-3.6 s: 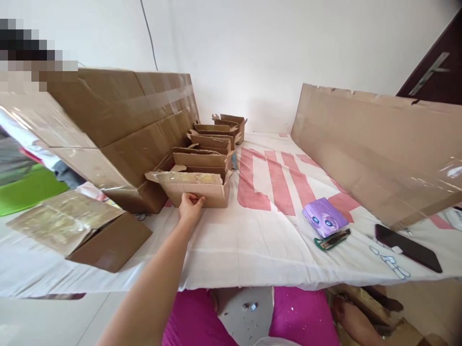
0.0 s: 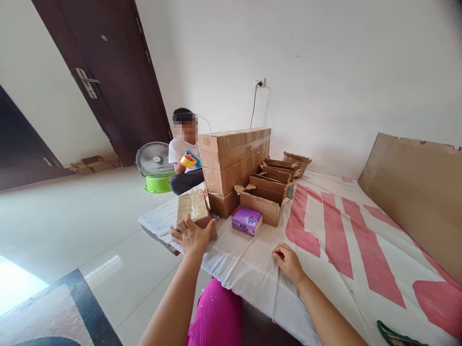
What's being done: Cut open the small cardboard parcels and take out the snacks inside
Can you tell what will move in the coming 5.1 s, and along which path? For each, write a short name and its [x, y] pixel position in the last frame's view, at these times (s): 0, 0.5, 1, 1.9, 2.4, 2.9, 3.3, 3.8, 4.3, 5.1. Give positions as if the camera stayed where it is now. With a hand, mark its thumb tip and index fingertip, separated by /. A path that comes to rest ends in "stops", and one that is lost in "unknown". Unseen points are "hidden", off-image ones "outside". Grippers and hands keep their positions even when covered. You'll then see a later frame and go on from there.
small taped cardboard parcel: [195, 214] [234, 239] [303, 282] [321, 285] [328, 290] [324, 290] [324, 290] [326, 290] [327, 286] [331, 293]
green utility knife: [398, 336] [398, 336] [398, 336] [442, 339] [370, 275] [343, 273] [342, 270] [356, 275] [435, 314] [412, 331]
right hand: [277, 254]/[274, 256] [274, 249]/[274, 250] [374, 303]/[344, 263] [429, 335]/[429, 325] [364, 274]/[355, 262] [334, 277]/[326, 262] [332, 272]/[325, 260] [346, 279]/[336, 267] [417, 314]/[406, 300] [407, 332]/[397, 308]

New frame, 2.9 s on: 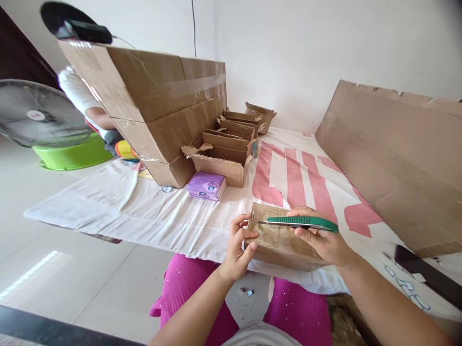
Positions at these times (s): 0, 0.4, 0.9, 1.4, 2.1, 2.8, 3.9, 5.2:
small taped cardboard parcel: [285, 239] [286, 240] [287, 239] [288, 235] [291, 236] [280, 240] [260, 230] hidden
green utility knife: [303, 223] [302, 220] [313, 222] [366, 234] [340, 242] hidden [331, 239] [331, 239]
left hand: [254, 244]/[257, 238] [254, 244]/[257, 237] [254, 244]/[257, 238] [254, 243]/[257, 238] [254, 245]/[258, 234] [241, 245]/[242, 223] [230, 232]/[231, 222] unknown
right hand: [295, 230]/[288, 217] [294, 226]/[287, 215] [305, 228]/[297, 219] [355, 238]/[348, 231] [338, 244]/[334, 231] unknown

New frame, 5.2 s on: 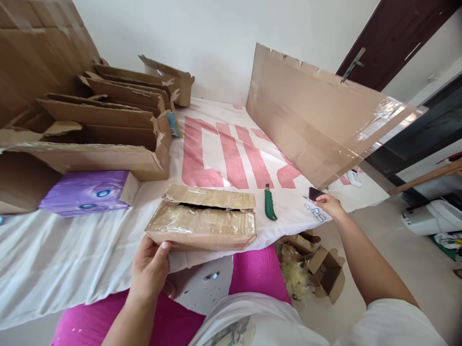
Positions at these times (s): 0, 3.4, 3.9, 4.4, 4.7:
bunch of small white-blue snack packets: [315, 211] [312, 206] [313, 206] [309, 208] [305, 200]
right hand: [310, 198]/[315, 200] [313, 206]/[314, 208] [314, 203]/[315, 204] [304, 201]/[305, 203] [297, 196]/[307, 198]

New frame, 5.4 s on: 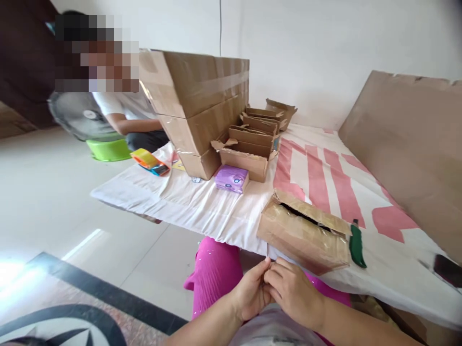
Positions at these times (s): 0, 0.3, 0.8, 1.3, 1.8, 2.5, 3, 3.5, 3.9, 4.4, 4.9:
bunch of small white-blue snack packets: [302, 266] [257, 267] [222, 227] hidden hidden hidden hidden hidden hidden hidden hidden
left hand: [269, 256]/[280, 274] [258, 250]/[264, 256] [220, 219]/[224, 216] unknown
right hand: [270, 282]/[267, 287] [261, 267]/[259, 259] [267, 265]/[263, 250] [272, 271]/[266, 275] stops

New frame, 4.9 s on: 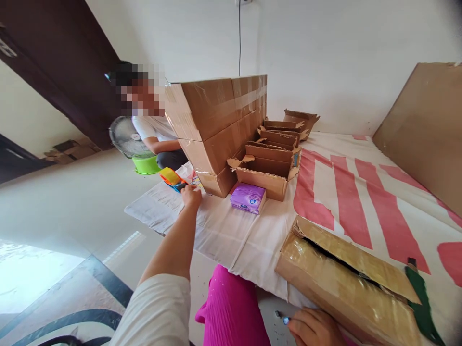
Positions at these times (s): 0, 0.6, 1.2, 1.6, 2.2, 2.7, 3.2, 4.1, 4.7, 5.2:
small taped cardboard parcel: [348, 279] [348, 279] [345, 282] [344, 282] [333, 280] [336, 280] [339, 274] [345, 286] stops
left hand: [197, 183]/[194, 183] [289, 242]/[293, 218] [301, 250]/[294, 229] [303, 250]/[299, 249] [297, 247]/[297, 250] [293, 242]/[292, 245] [297, 228]/[283, 227] [316, 264]/[313, 255] [293, 258]/[296, 260] [308, 281]/[305, 274]
right hand: [295, 327]/[289, 330] outside [408, 309]/[397, 279] [388, 272]/[378, 259] [335, 253]/[331, 263] [394, 334]/outside [412, 312]/[438, 328] [423, 295]/[432, 302] [423, 294]/[432, 286] outside

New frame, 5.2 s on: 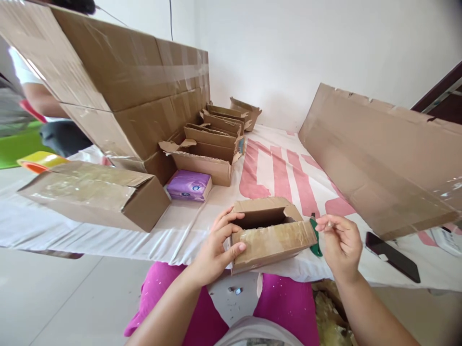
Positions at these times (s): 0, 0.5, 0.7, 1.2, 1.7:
right hand: [327, 227]/[327, 216] [317, 231]/[310, 220] [315, 235]/[310, 227] [357, 234]/[334, 234] [349, 240]/[328, 236]

